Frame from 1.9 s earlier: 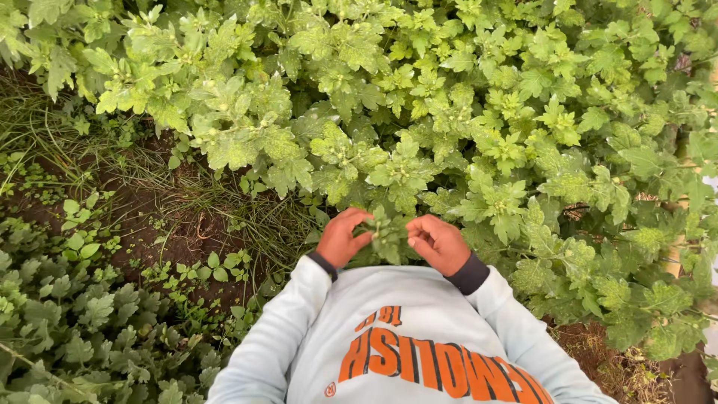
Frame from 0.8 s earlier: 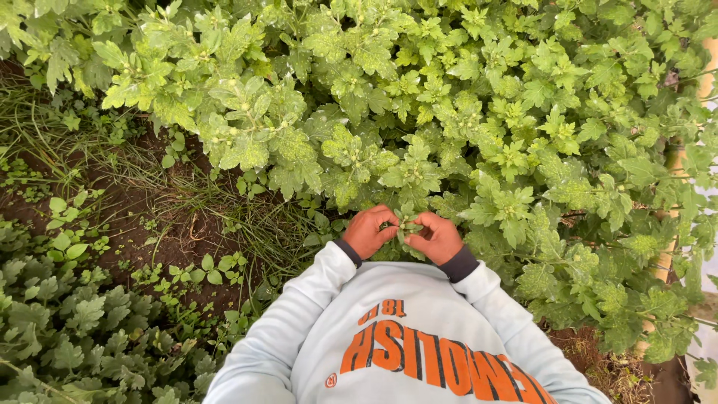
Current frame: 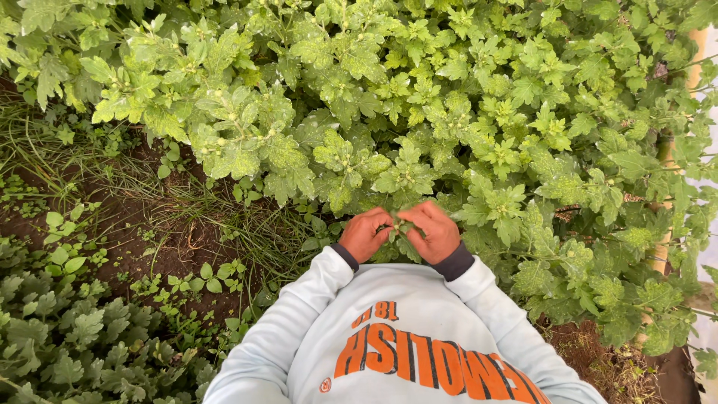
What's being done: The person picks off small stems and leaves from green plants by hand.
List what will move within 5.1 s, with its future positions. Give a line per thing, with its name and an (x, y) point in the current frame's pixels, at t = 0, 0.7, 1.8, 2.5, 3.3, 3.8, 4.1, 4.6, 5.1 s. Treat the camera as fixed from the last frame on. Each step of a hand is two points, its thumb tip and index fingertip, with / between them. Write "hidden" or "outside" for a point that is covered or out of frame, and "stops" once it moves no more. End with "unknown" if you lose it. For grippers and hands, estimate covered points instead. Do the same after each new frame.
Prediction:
short leafy plant stem with buds: (399, 227) (393, 218) (403, 221) (406, 233) (407, 236) (404, 232) (413, 229) (419, 228) (410, 227)
left hand: (393, 231)/(394, 233) (391, 221)/(384, 223) (400, 220)/(395, 225) (401, 228)/(395, 233) (404, 231)/(395, 236) (399, 229)/(394, 231) (400, 236)/(405, 222) (410, 252)/(412, 221) (396, 239)/(398, 217)
right hand: (409, 232)/(398, 219) (415, 240)/(412, 221) (397, 241)/(404, 250) (408, 254)/(407, 249) (408, 259)/(409, 253) (411, 256)/(413, 243) (410, 233)/(411, 236) (415, 233)/(415, 239) (410, 237)/(407, 237)

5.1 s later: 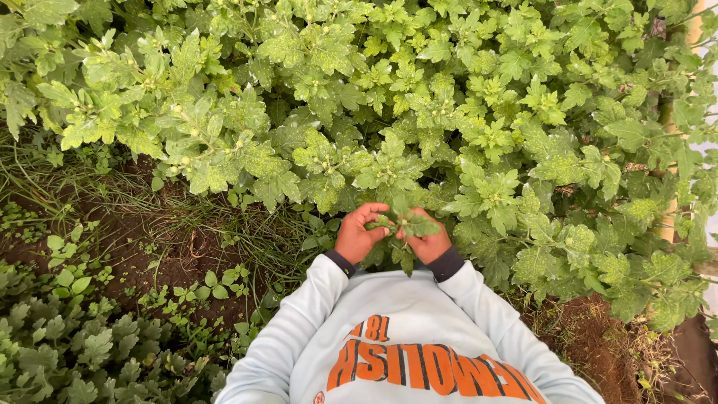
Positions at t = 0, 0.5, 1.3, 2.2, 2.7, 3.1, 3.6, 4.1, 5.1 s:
short leafy plant stem with buds: (402, 222) (388, 219) (375, 229) (365, 232) (357, 240) (368, 237) (370, 254) (375, 269) (374, 278)
left hand: (388, 236)/(388, 213) (377, 226)/(377, 209) (377, 236)/(376, 229) (367, 236)/(365, 236) (356, 246)/(353, 246) (367, 247)/(366, 245) (367, 269)/(372, 264) (369, 287)/(372, 282) (362, 312)/(375, 300)
right hand: (402, 233)/(399, 233) (401, 240)/(407, 229) (388, 236)/(392, 228) (387, 250)/(394, 243) (394, 250)/(395, 251) (391, 255)/(386, 246) (390, 265)/(391, 246) (384, 275)/(400, 270) (383, 259)/(382, 249)

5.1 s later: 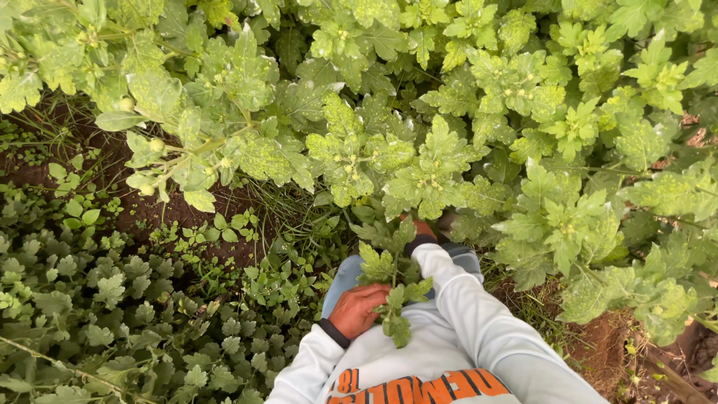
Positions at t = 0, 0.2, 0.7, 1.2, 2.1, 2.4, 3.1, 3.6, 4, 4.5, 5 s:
short leafy plant stem with buds: (392, 281) (390, 276) (387, 280) (387, 273) (384, 257) (413, 263) hidden hidden hidden hidden hidden
leafy plant stem with broad leaves: (567, 230) (567, 230) (567, 230) (567, 230) (567, 230) (567, 230) (554, 190) (548, 189) (534, 185) (534, 189) (532, 196)
left hand: (374, 316)/(390, 309) (370, 311)/(388, 303) (372, 314)/(383, 308) (370, 312)/(385, 303) (367, 279)/(387, 269) (396, 278)/(396, 243) (547, 240)/(540, 221) (545, 237)/(534, 226) (534, 231)/(530, 234) (536, 237)/(542, 226) (536, 237)/(531, 232)
right hand: (400, 236)/(401, 222) (399, 241)/(406, 243) (399, 234)/(394, 231) (383, 238)/(386, 231) (411, 230)/(421, 233) (451, 270)/(449, 270) (522, 214)/(527, 211) (534, 212)/(529, 216) (514, 209)/(510, 215) (513, 201)/(501, 211) (588, 222)/(558, 186)

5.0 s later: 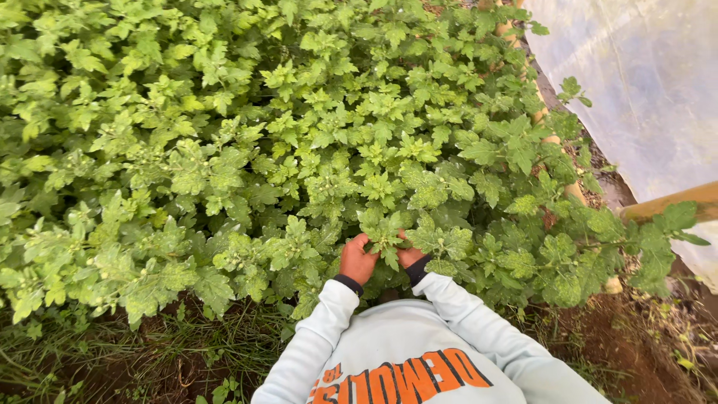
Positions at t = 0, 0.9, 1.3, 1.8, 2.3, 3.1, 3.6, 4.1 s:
right hand: (437, 236)/(406, 224) (415, 264)/(406, 262) (396, 262)/(400, 264) (408, 257)/(414, 252) (399, 250)/(404, 243) (404, 243)/(406, 237) (393, 249)/(397, 246) (401, 251)/(399, 245)

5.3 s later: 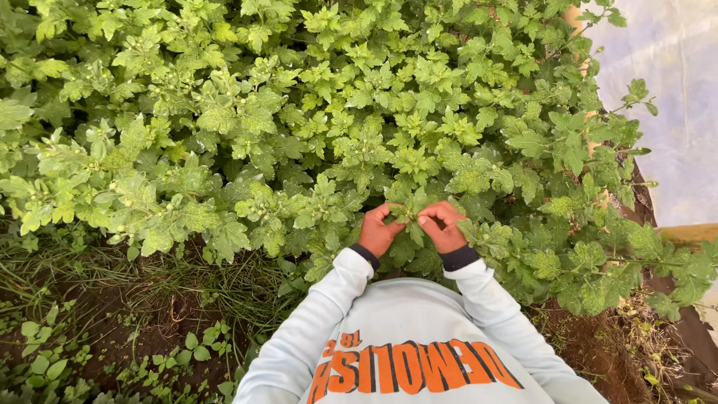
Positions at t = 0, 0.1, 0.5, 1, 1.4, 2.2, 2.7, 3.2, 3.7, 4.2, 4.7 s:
leafy plant stem with broad leaves: (409, 213) (411, 213) (410, 214) (413, 214) (410, 215) (406, 210) (399, 204) (393, 206) (385, 209) (382, 212) (378, 214)
left hand: (411, 225)/(407, 216) (410, 226)/(408, 218) (407, 226)/(407, 220) (411, 222)/(411, 217) (409, 223)/(408, 218) (405, 220)/(405, 215) (387, 209)/(386, 203) (383, 212)/(382, 206) (372, 211)/(375, 209) (365, 217)/(366, 215) (359, 216)/(361, 213)
right hand: (421, 223)/(421, 223) (419, 222)/(419, 224) (417, 224)/(418, 226) (414, 226)/(419, 227) (414, 226)/(419, 226) (414, 224)/(412, 214) (425, 218)/(428, 215) (408, 233)/(413, 227) (410, 233)/(413, 235) (400, 239)/(409, 237) (403, 224)/(411, 231)

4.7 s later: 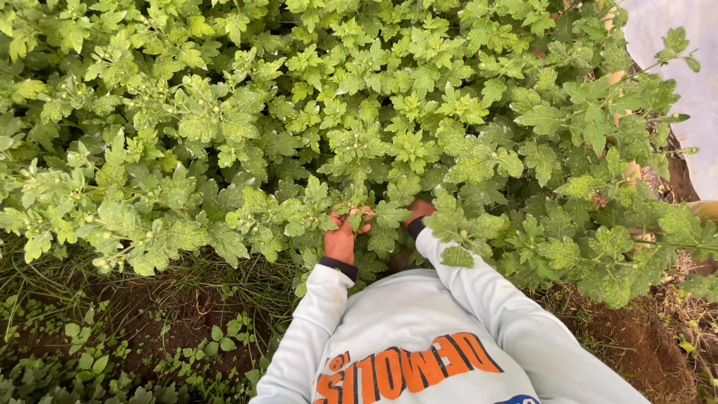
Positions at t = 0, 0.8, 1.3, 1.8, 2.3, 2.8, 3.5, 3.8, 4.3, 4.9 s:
leafy plant stem with broad leaves: (374, 213) (370, 215) (378, 205) (370, 204) (386, 207) (394, 200) hidden hidden hidden hidden
speckled leafy shoot with bud cluster: (358, 145) (358, 145) (358, 145) (358, 145) (358, 145) (358, 145) (358, 145) (358, 145) (357, 162) (350, 165)
left hand: (353, 217)/(355, 213) (352, 219)/(356, 212) (360, 213)/(363, 209) (349, 214)/(350, 211) (363, 215)/(364, 214) (376, 214)/(374, 206) (374, 199)/(370, 192) (352, 184)/(339, 176) (371, 174)/(363, 174) (352, 183)/(347, 183)
right hand: (408, 213)/(417, 218) (405, 228)/(413, 219) (399, 219)/(402, 219) (402, 220)/(404, 220) (397, 218)/(404, 207) (415, 230)/(422, 232) (417, 190)/(411, 196) (373, 165)/(375, 139) (370, 177)/(375, 180) (381, 173)/(383, 159)

